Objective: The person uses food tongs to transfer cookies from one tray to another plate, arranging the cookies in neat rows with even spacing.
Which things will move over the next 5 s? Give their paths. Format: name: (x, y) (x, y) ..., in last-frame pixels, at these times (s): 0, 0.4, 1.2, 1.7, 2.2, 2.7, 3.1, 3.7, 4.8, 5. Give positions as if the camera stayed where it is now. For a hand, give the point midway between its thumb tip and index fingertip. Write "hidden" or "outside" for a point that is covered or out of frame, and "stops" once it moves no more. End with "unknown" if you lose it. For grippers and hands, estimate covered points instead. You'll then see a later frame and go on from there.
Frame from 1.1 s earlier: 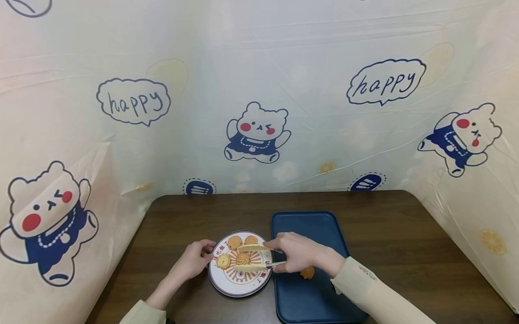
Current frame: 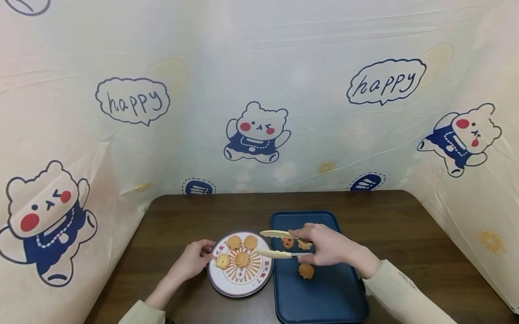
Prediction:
cream-tipped food tongs: (294, 245) (311, 244) (333, 249) (331, 250) (330, 249) (330, 248) (331, 247) (326, 243) (295, 244) (293, 247)
flower-shaped cookie: (305, 244) (305, 244) (305, 244) (305, 244) (305, 244) (304, 241) (305, 240) (298, 236) (268, 241) (265, 244)
right hand: (286, 246) (306, 245) (327, 249) (326, 251) (324, 250) (324, 249) (325, 248) (320, 244) (289, 246) (286, 249)

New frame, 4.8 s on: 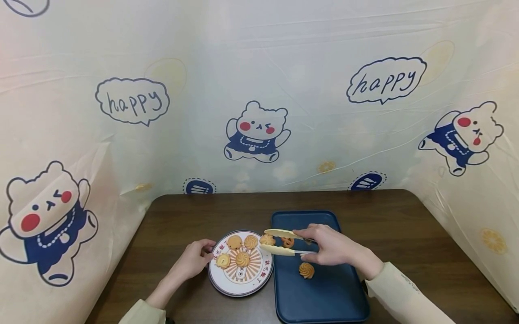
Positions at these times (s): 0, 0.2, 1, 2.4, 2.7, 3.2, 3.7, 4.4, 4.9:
cream-tipped food tongs: (295, 244) (293, 247) (287, 256) (293, 253) (302, 244) (311, 241) stops
flower-shaped cookie: (268, 240) (265, 244) (261, 255) stops
right hand: (289, 246) (286, 248) (282, 258) (287, 255) (296, 246) (305, 241) (307, 244) stops

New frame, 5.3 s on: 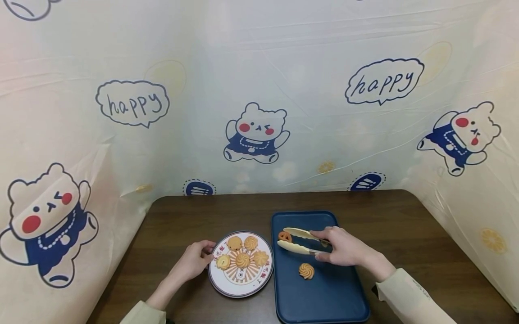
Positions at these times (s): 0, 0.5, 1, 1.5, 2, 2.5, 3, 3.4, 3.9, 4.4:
cream-tipped food tongs: (310, 243) (301, 246) (286, 256) (274, 267) (265, 274) (262, 276) (262, 276) (265, 275) (283, 266) (315, 270)
brown pretzel-shaped cookie: (285, 238) (273, 241) (258, 253) (245, 267) (237, 276) (233, 279) stops
right hand: (305, 245) (296, 249) (280, 258) (267, 270) (258, 277) (254, 278) (255, 278) (258, 276) (276, 268) (307, 272)

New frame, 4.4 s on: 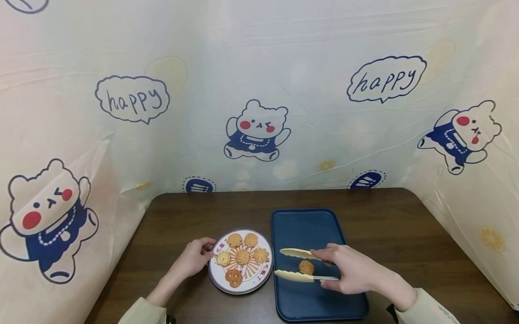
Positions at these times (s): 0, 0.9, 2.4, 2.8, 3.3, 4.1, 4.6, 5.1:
cream-tipped food tongs: (315, 267) (335, 275) (335, 276) (332, 274) (322, 267) (297, 265) (285, 270) (281, 269)
round swirl cookie: (307, 267) (307, 267) (306, 267) (302, 265) (290, 261) (266, 262) (256, 270) (254, 272)
right hand: (307, 269) (329, 276) (328, 278) (326, 276) (315, 270) (289, 267) (277, 272) (273, 271)

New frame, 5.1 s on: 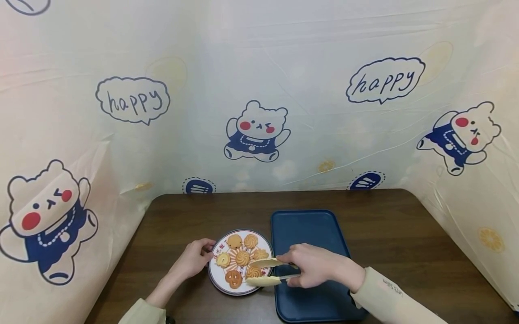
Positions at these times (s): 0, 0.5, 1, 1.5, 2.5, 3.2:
cream-tipped food tongs: (281, 270) (281, 269) (282, 268) (295, 240) (370, 231) hidden
right hand: (273, 272) (273, 271) (275, 270) (289, 242) (359, 223) unknown

